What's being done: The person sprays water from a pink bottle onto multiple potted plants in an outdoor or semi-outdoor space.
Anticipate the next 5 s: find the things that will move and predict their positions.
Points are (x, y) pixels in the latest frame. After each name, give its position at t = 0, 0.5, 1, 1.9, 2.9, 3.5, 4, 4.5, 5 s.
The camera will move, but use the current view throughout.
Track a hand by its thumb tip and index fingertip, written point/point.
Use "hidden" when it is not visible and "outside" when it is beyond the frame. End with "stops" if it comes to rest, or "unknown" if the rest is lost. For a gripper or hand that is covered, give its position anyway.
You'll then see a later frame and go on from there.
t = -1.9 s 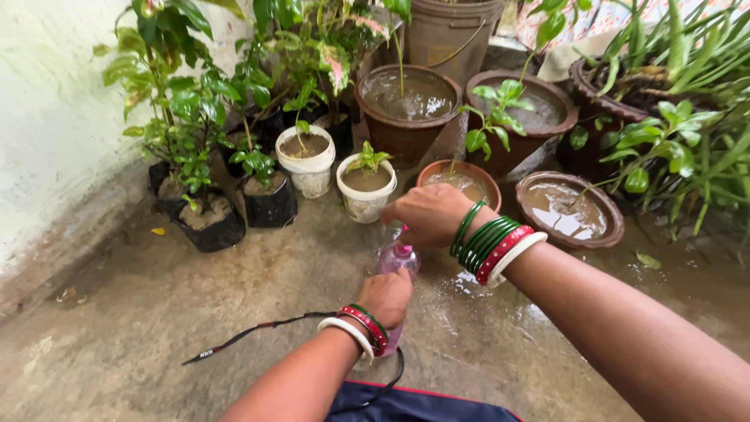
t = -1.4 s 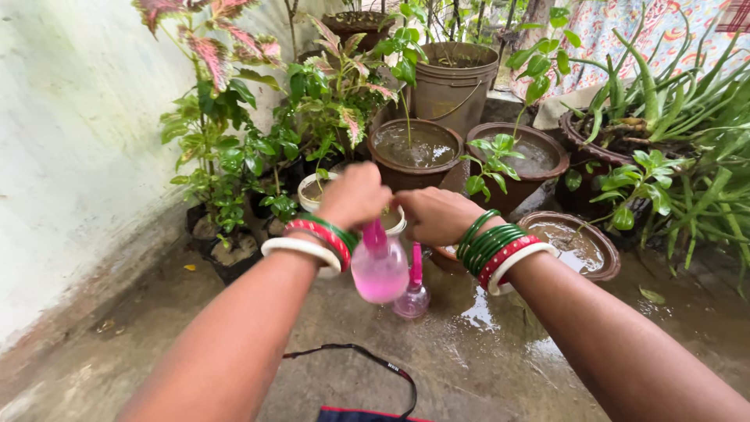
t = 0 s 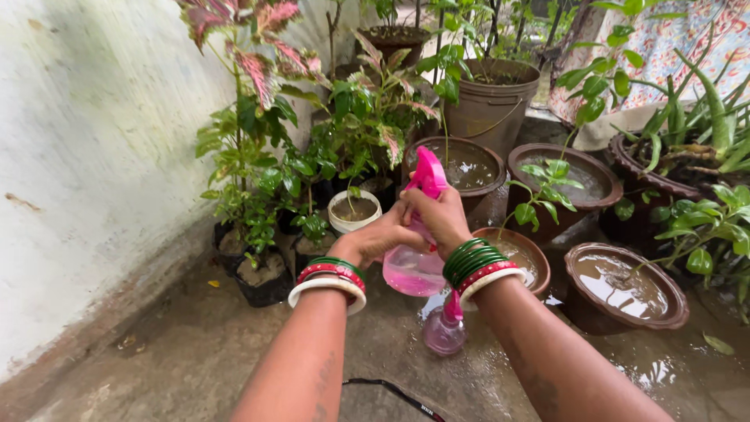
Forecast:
large pink spray bottle: (420, 232) (435, 204) (459, 217) (424, 209) (345, 232) (323, 236) (329, 253) (344, 221) (351, 219)
left hand: (423, 250)/(424, 204) (440, 212)/(428, 184) (475, 202)/(441, 159) (437, 192)/(417, 161) (346, 203)/(318, 196) (321, 208)/(301, 206) (326, 224)/(308, 223) (345, 197)/(325, 189) (351, 194)/(333, 184)
right hand: (407, 192)/(405, 181) (412, 173)/(418, 151) (438, 168)/(452, 166) (397, 164)/(408, 166) (338, 217)/(344, 202) (307, 212)/(304, 200) (312, 225)/(315, 223) (323, 199)/(330, 166) (323, 197)/(331, 171)

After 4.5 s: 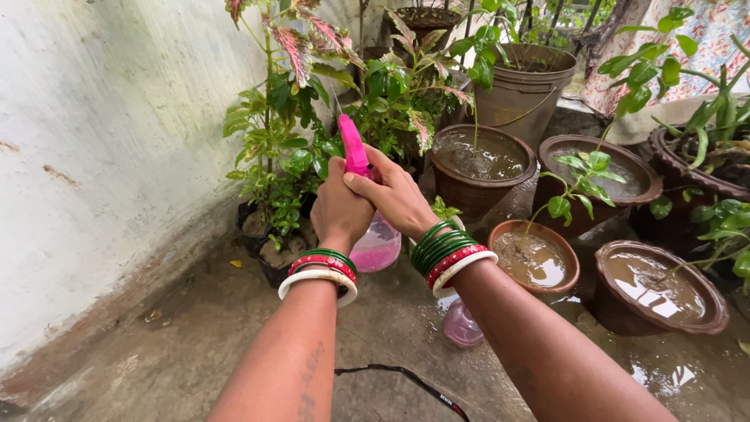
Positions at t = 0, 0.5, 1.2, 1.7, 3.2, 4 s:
large pink spray bottle: (368, 203) (376, 202) (381, 198) (413, 193) (468, 186) (474, 185)
left hand: (370, 178)/(349, 170) (377, 175)/(358, 165) (383, 173)/(363, 147) (425, 168)/(406, 143) (487, 168)/(465, 120) (484, 166)/(471, 113)
right hand: (349, 179)/(356, 145) (349, 177)/(357, 150) (356, 173)/(360, 145) (391, 152)/(397, 139) (443, 129)/(454, 130) (451, 126)/(460, 132)

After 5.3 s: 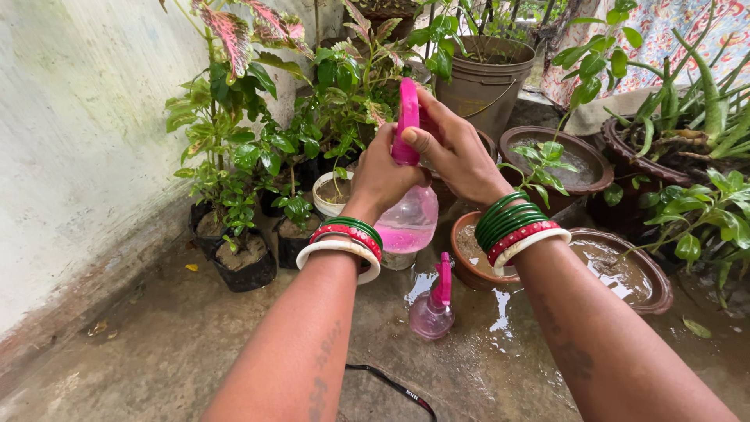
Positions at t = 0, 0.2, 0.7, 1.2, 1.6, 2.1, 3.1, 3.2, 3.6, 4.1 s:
large pink spray bottle: (407, 182) (404, 182) (405, 181) (403, 180) (407, 175) (417, 176) (449, 170) (449, 170) (456, 171) (448, 173)
left hand: (427, 177)/(408, 136) (423, 177)/(400, 134) (421, 173)/(400, 133) (422, 173)/(400, 134) (426, 166)/(405, 125) (434, 151)/(417, 128) (457, 177)/(421, 116) (462, 176)/(420, 115) (469, 172)/(449, 136) (464, 172)/(436, 126)
right hand: (406, 136)/(411, 85) (407, 130)/(409, 85) (402, 129)/(411, 87) (410, 131)/(413, 131) (422, 122)/(397, 117) (397, 128)/(397, 123) (439, 107)/(438, 108) (436, 108)/(435, 111) (452, 111)/(454, 116) (435, 107)/(443, 113)

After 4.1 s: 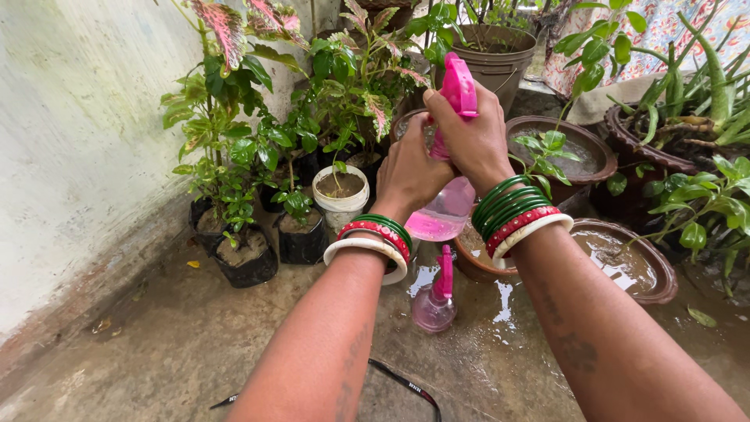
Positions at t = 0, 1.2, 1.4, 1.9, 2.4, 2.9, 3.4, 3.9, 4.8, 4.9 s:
large pink spray bottle: (445, 162) (442, 177) (441, 178) (419, 170) (415, 166) (421, 153) (468, 164) (500, 165) (545, 169) (549, 170)
left hand: (461, 160)/(432, 114) (460, 166)/(432, 128) (461, 167)/(440, 139) (438, 149)/(417, 132) (434, 154)/(409, 130) (440, 143)/(420, 113) (484, 154)/(461, 127) (521, 159)/(493, 124) (566, 164)/(540, 126) (574, 166)/(545, 128)
right hand: (430, 94)/(439, 100) (413, 112)/(446, 124) (413, 116)/(448, 127) (428, 130)/(432, 100) (414, 213)/(416, 159) (409, 200)/(421, 143) (460, 209)/(460, 160) (494, 214)/(491, 159) (537, 220)/(532, 162) (544, 224)/(535, 165)

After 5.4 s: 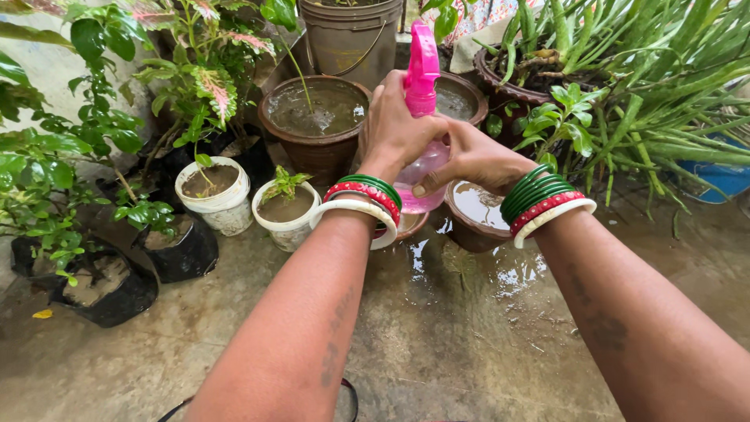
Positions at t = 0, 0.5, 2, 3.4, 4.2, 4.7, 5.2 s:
large pink spray bottle: (421, 135) (452, 141) (342, 136) (246, 145) (254, 151) (236, 149) (228, 153)
left hand: (445, 125)/(413, 78) (473, 133)/(446, 83) (363, 120)/(331, 92) (253, 121)/(215, 79) (257, 125)/(223, 77) (247, 123)/(205, 94) (237, 131)/(179, 86)
right hand: (422, 194)/(406, 138) (453, 198)/(437, 145) (326, 180)/(347, 101) (184, 109)/(194, 97) (211, 105)/(221, 98) (180, 95)/(206, 100) (173, 108)/(178, 105)

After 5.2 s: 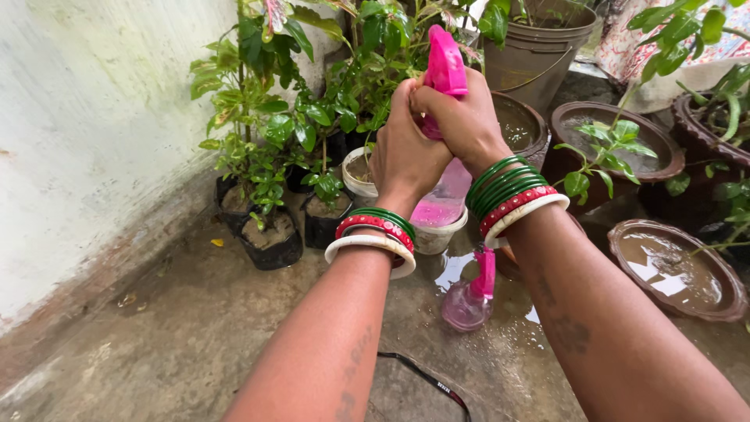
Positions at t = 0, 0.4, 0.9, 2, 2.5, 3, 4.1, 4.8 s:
large pink spray bottle: (441, 145) (456, 144) (477, 156) (494, 153) (494, 150) (506, 147) (504, 148) (523, 153)
left hand: (459, 128)/(418, 80) (476, 131)/(439, 77) (500, 138)/(465, 101) (519, 140)/(487, 84) (515, 136)/(487, 78) (516, 166)/(486, 107) (503, 195)/(488, 153) (515, 191)/(504, 155)
right hand: (416, 98)/(417, 96) (439, 89)/(439, 102) (459, 92)/(462, 109) (478, 95)/(479, 101) (477, 94)/(478, 89) (503, 89)/(500, 99) (506, 95)/(502, 103) (523, 92)/(523, 83)

